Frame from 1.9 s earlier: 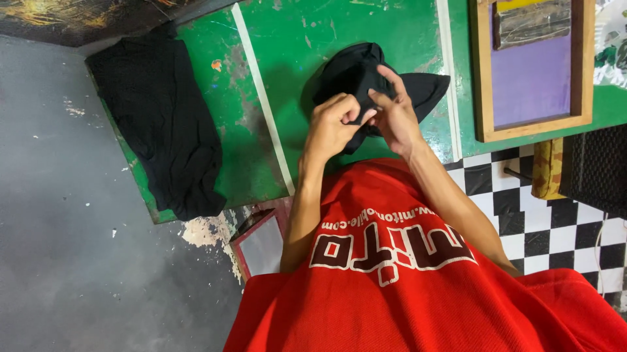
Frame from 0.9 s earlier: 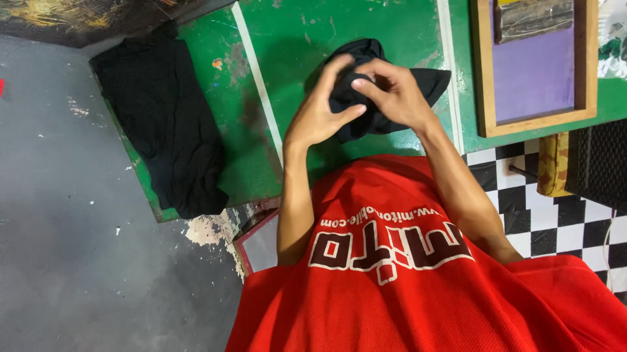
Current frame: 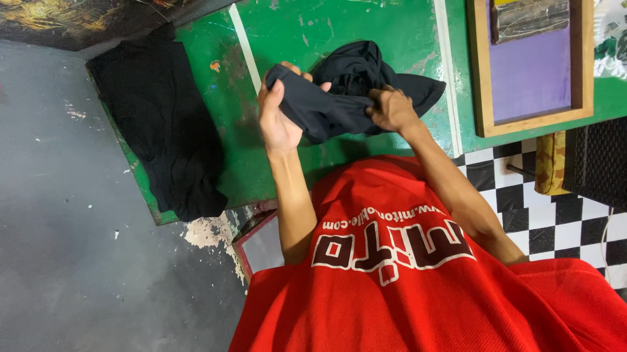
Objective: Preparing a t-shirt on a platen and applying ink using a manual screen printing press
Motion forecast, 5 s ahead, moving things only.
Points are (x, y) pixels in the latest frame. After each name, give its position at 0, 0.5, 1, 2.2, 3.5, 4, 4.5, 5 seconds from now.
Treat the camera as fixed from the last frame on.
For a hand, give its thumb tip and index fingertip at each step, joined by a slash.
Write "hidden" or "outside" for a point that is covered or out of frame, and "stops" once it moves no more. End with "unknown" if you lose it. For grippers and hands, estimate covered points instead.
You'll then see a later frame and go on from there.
black t-shirt: (353, 90) (318, 50) (360, 80) (364, 79) (350, 82) (343, 81) stops
left hand: (284, 85)/(293, 70) (246, 91)/(258, 87) (274, 77)/(286, 79) (344, 134)/(344, 124) (338, 134)/(337, 116) (337, 121)/(342, 123) (336, 105)/(338, 107) (337, 117)/(334, 123)
right hand: (371, 107)/(370, 96) (346, 53)/(349, 50) (391, 123)/(390, 107) (345, 129)/(346, 133) (364, 128)/(364, 130) (369, 131)/(376, 124) (362, 120)/(370, 125) (367, 122)/(370, 128)

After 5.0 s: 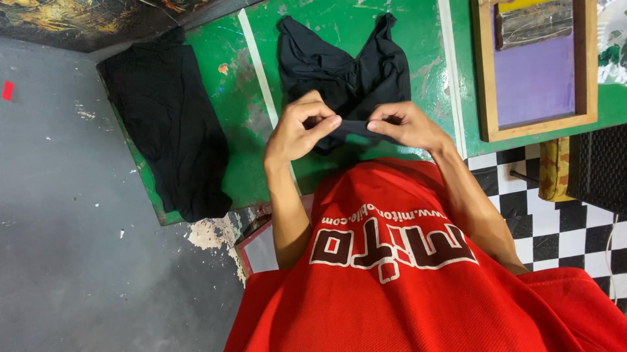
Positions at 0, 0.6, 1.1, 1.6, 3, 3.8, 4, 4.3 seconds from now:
black t-shirt: (345, 83) (339, 85) (338, 84) (330, 83) (342, 87) (344, 85) (350, 84) (346, 92)
left hand: (339, 121)/(336, 127) (348, 130)/(348, 133) (356, 130)/(359, 127) (364, 111)/(356, 129) (371, 115)/(378, 117) (375, 115)/(377, 114) (367, 107)/(365, 103) (372, 128)/(375, 120)
right hand: (368, 127)/(371, 133) (371, 127)/(369, 126) (368, 130)/(370, 124) (371, 104)/(386, 93) (387, 111)/(382, 105) (385, 116)/(390, 114) (384, 128)/(385, 125) (387, 137)/(390, 139)

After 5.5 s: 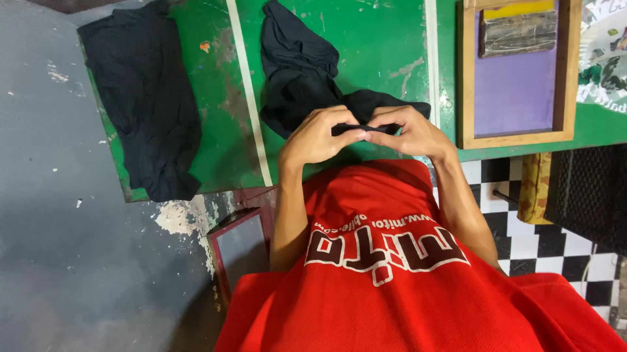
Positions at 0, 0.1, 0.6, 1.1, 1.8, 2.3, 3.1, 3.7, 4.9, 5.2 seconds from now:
black t-shirt: (315, 86) (312, 84) (313, 84) (315, 81) (313, 81) (315, 86) (316, 86) (321, 93) (331, 91) (337, 107)
left hand: (359, 135)/(356, 130) (354, 125)/(348, 129) (343, 123)/(340, 131) (344, 120)/(344, 121) (363, 140)/(364, 112) (365, 141)/(364, 137) (356, 142)/(358, 139) (354, 143)/(359, 135) (379, 157)/(377, 130) (347, 160)/(334, 165)
right hand: (365, 137)/(367, 140) (368, 138)/(371, 141) (369, 140)/(370, 142) (374, 138)/(376, 141) (378, 138)/(382, 143) (375, 142)/(378, 145) (381, 144)/(382, 146) (386, 146)/(389, 148) (390, 143)/(397, 148) (408, 148)/(414, 153)

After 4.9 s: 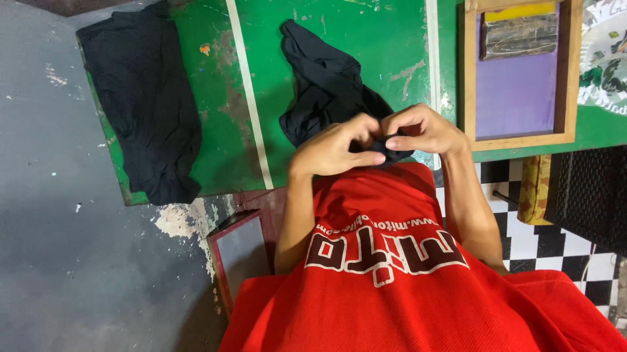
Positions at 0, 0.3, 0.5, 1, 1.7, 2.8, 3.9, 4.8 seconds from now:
black t-shirt: (331, 93) (337, 109) (334, 97) (336, 92) (339, 97) (342, 106) (344, 104) (351, 93)
left hand: (378, 160)/(376, 133) (346, 162)/(333, 168) (372, 162)/(376, 140) (381, 149)/(374, 148) (349, 148)/(347, 145) (309, 82)/(311, 81) (341, 120)/(335, 129) (351, 135)/(349, 130)
right hand: (389, 146)/(396, 151) (407, 151)/(413, 156) (392, 149)/(395, 154) (395, 143)/(397, 146) (401, 143)/(402, 145) (392, 138)/(400, 148) (424, 117)/(437, 127) (408, 79)/(405, 77)

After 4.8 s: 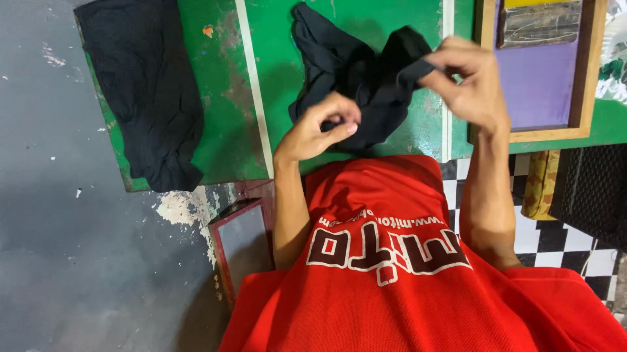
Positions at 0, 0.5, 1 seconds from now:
black t-shirt: (358, 83) (365, 83) (380, 65)
left hand: (356, 128)/(354, 122) (382, 116)/(368, 119) (357, 110)/(330, 119)
right hand: (418, 70)/(414, 69) (448, 44)/(438, 37) unknown

